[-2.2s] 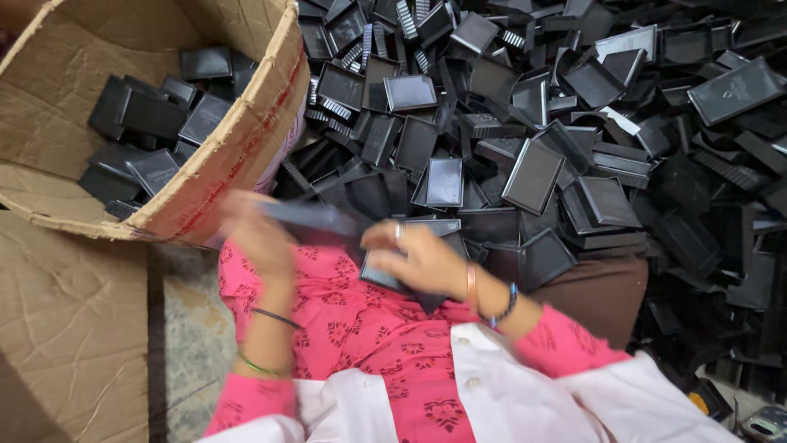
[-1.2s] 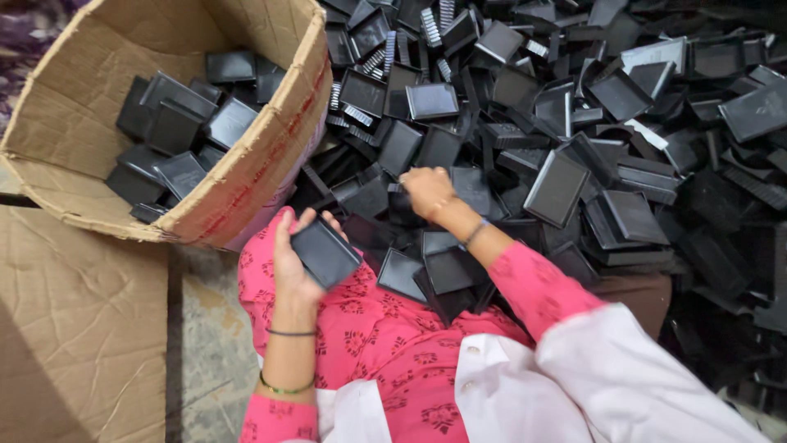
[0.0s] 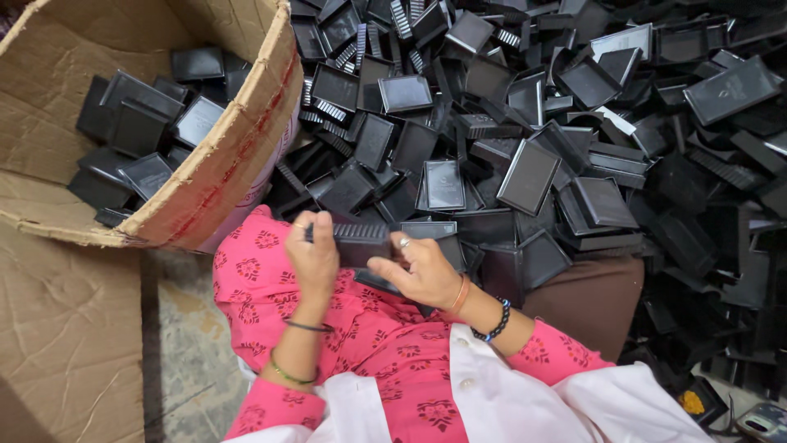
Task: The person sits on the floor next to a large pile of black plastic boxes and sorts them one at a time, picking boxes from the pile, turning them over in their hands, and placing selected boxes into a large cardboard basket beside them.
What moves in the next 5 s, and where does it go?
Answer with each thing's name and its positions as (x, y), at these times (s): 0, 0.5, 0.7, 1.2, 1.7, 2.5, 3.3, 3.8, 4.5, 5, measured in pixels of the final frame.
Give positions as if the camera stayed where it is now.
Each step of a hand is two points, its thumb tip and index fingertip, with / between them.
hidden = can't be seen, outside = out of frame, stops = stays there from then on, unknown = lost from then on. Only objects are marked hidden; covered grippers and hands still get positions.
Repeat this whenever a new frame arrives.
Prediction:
ribbed black plastic box: (357, 240) (157, 167) stops
glossy black plastic box: (444, 185) (433, 180) (414, 197) (381, 216) (376, 222) (111, 170) stops
black plastic box with logo: (529, 177) (529, 177) (529, 177) (529, 177) (529, 177) (419, 214) (377, 220) (57, 151) (83, 141) (83, 141)
black plastic box tray: hidden hidden hidden hidden hidden hidden hidden (486, 131) (367, 229) (384, 253)
left hand: (323, 210)/(328, 219) (365, 174)/(363, 172) (375, 173)/(397, 173) (319, 186)/(371, 175) (368, 212)/(371, 198) (374, 181)/(406, 167) (377, 215)/(369, 189) (212, 135)/(265, 133) (354, 190)/(369, 165) (376, 195)/(380, 202)
right hand: (376, 262)/(381, 240) (420, 205)/(445, 163) (408, 222)/(425, 179) (387, 247)/(390, 207) (372, 265)/(372, 224) (411, 251)/(427, 199) (382, 260)/(388, 216) (454, 138)/(466, 118) (408, 192)/(412, 186) (412, 200)/(413, 184)

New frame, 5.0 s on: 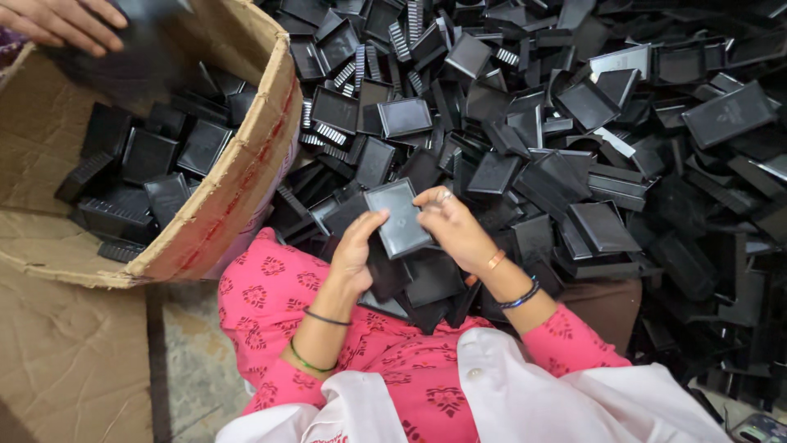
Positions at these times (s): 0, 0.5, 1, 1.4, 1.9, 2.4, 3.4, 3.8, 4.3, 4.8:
black plastic box tray: (386, 271) (373, 240) hidden hidden hidden hidden hidden hidden hidden hidden
black plastic box with logo: (397, 218) (384, 222) (247, 182) (108, 94) (198, 75) hidden hidden hidden hidden hidden
black plastic box tray: hidden hidden hidden (461, 186) (358, 233) (379, 226) hidden hidden hidden hidden
black plastic box: hidden hidden hidden hidden (525, 120) (398, 209) (159, 198) stops
black plastic box tray: hidden hidden hidden hidden hidden hidden (415, 169) (343, 238) (379, 212) hidden
black plastic box: hidden hidden hidden hidden hidden hidden hidden (437, 164) (396, 203) (359, 208)
left hand: (377, 213)/(381, 220) (332, 185)/(374, 174) (227, 161)/(230, 139) (347, 193)/(352, 167) (304, 190)/(356, 186) (334, 181)/(377, 168) (387, 213)/(346, 173) (317, 195)/(329, 201) (345, 182)/(370, 167) (372, 212)/(353, 178)
right hand: (414, 220)/(414, 203) (391, 257)/(398, 216) (427, 229)/(426, 200) (478, 199)/(473, 181) (479, 147)/(503, 127) (383, 232)/(392, 197) (407, 196)/(411, 191) (416, 164)/(418, 147) (382, 237)/(397, 199) (373, 254)/(377, 209)

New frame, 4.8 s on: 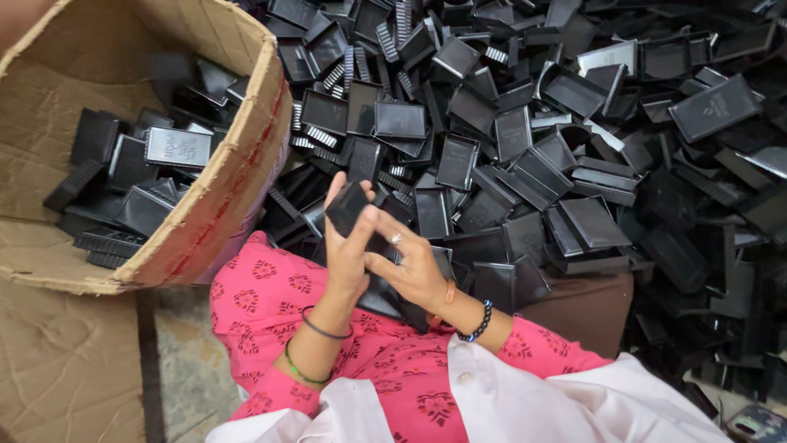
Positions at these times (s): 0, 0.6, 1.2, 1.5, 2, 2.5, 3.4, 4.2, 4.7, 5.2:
black plastic box: (350, 209) (109, 191) stops
black plastic box tray: hidden (364, 224) (362, 251) (338, 232) (341, 231) hidden hidden hidden hidden hidden
glossy black plastic box lid: (400, 119) (400, 119) (391, 121) (380, 160) (335, 213) hidden hidden hidden hidden hidden
black plastic box tray: hidden hidden hidden hidden hidden (382, 177) (344, 243) (357, 255) (357, 231) (363, 236)
black plastic box with logo: hidden hidden hidden hidden hidden hidden (433, 194) (388, 200) (374, 222) (375, 227)
left hand: (364, 212)/(345, 180) (373, 216)/(359, 198) (341, 212)/(347, 211) (286, 198)/(329, 185) (345, 205)/(335, 183) (311, 188)/(305, 183) (332, 217)/(326, 204) (345, 210)/(355, 209) (313, 193)/(352, 176) (311, 197)/(354, 175)
right hand: (366, 255)/(370, 210) (373, 258)/(375, 252) (401, 135)/(383, 109) (381, 185)/(382, 149) (356, 241)/(350, 212) (387, 191)/(388, 189) (412, 238)/(404, 214) (410, 208)/(412, 201) (380, 246)/(387, 199) (375, 261)/(379, 213)

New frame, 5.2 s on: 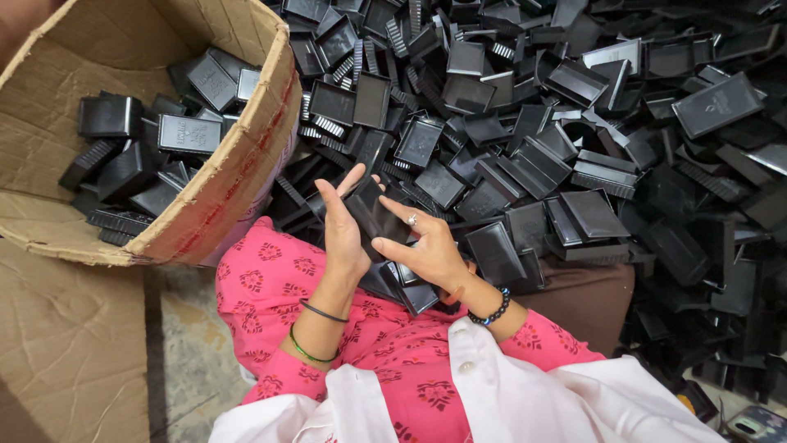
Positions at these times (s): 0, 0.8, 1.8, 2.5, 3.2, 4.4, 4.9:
black plastic box with logo: (379, 214) (195, 126) stops
black plastic box tray: hidden (394, 249) (360, 231) hidden hidden hidden hidden
ribbed black plastic box: hidden hidden (381, 204) (185, 145) (128, 150) stops
black plastic box tray: hidden hidden hidden hidden (358, 228) (335, 250) (361, 256)
ribbed black plastic box: hidden hidden hidden hidden hidden (365, 188) (378, 238)
left hand: (317, 184)/(359, 165) (364, 205)/(350, 193) (315, 186)/(361, 176) (178, 165)/(216, 162) (311, 221)/(314, 214) (297, 205)/(345, 203) (341, 196)/(382, 209)
right hand: (377, 249)/(382, 203) (409, 253)/(406, 246) (381, 228)/(384, 188) (389, 272)/(406, 255) (350, 226)/(362, 215) (376, 225)/(367, 180) (400, 276)/(375, 226)

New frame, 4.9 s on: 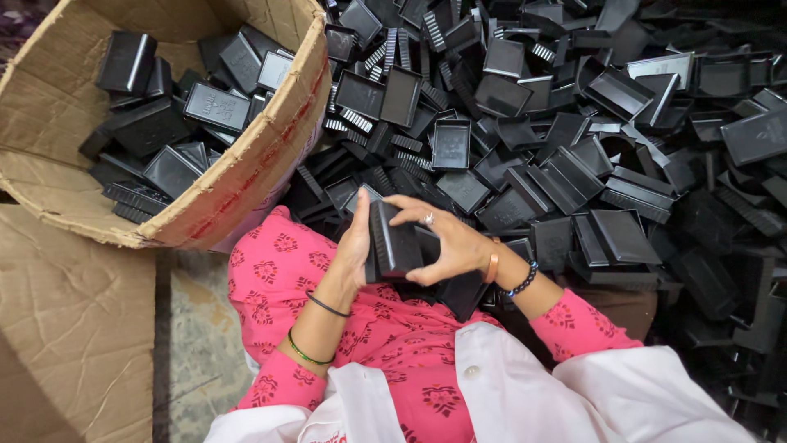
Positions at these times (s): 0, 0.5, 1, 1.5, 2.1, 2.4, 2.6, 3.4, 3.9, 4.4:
ribbed black plastic box: (396, 239) (389, 229) (71, 118) (92, 120) stops
black plastic box tray: hidden hidden (418, 182) (314, 234) (370, 227) hidden hidden hidden hidden hidden
black plastic box: hidden hidden hidden (362, 211) (389, 217) (373, 210) (294, 179) (220, 120) stops
black plastic box tray: hidden hidden hidden hidden hidden hidden (389, 259) (296, 203) (351, 224) (342, 232)
black plastic box lid: hidden hidden hidden hidden hidden hidden (371, 207) (364, 201) (364, 215) (352, 220)
left hand: (360, 190)/(400, 206) (345, 191)/(363, 211) (304, 172)/(329, 197) (303, 193)/(305, 193) (326, 185)/(367, 166) (365, 199)/(365, 174) (275, 154)/(279, 132) (266, 177)/(259, 152) (310, 192)/(347, 183) (286, 185)/(339, 179)
right hand: (414, 278)/(393, 225) (390, 255)/(395, 224) (414, 202)/(418, 197) (374, 221)/(381, 210) (387, 239)/(398, 205) (378, 240)/(386, 203) (383, 250)/(385, 217) (356, 219)/(361, 207) (373, 239)/(382, 213) (362, 270)/(362, 217)

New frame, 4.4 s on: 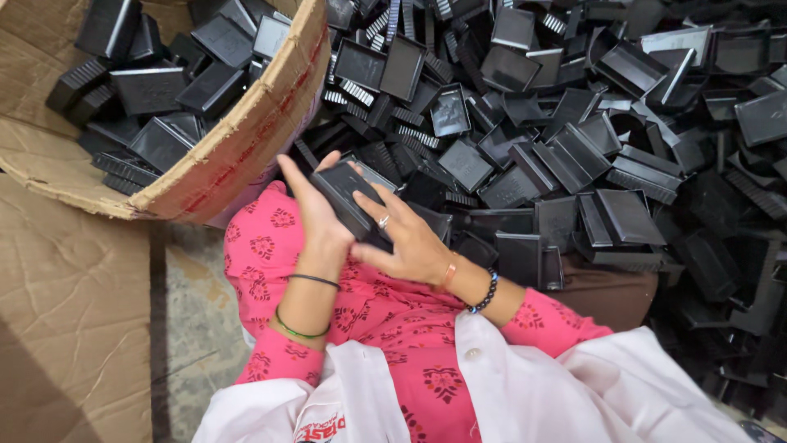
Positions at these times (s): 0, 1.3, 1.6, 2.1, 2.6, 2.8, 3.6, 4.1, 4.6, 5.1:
black plastic box lid: (350, 197) (150, 90) (150, 90) (150, 90) hidden hidden hidden hidden hidden hidden
black plastic box: hidden (489, 233) (416, 219) (371, 206) (138, 92) stops
black plastic box tray: hidden hidden hidden hidden (536, 149) (455, 184) (311, 233) (351, 220) (362, 239) hidden
ribbed black plastic box lid: hidden hidden hidden hidden hidden (360, 183) (353, 179) (369, 199) (367, 228) (208, 60)
left hand: (283, 159)/(338, 155) (360, 190)/(365, 165) (322, 179)/(361, 162) (374, 199)/(364, 172) (348, 148)/(364, 156) (393, 186)/(406, 165) (254, 199)/(301, 185) (313, 177)/(351, 160) (326, 199)/(341, 207) (280, 167)/(296, 194)
right hand: (361, 248)/(361, 194) (494, 261)/(490, 210) (410, 241)/(419, 191) (391, 239)/(394, 202) (526, 162)/(543, 154) (470, 190)/(482, 188) (357, 212)/(359, 181) (371, 227)/(377, 192) (375, 262)/(384, 235) (421, 232)/(429, 213)

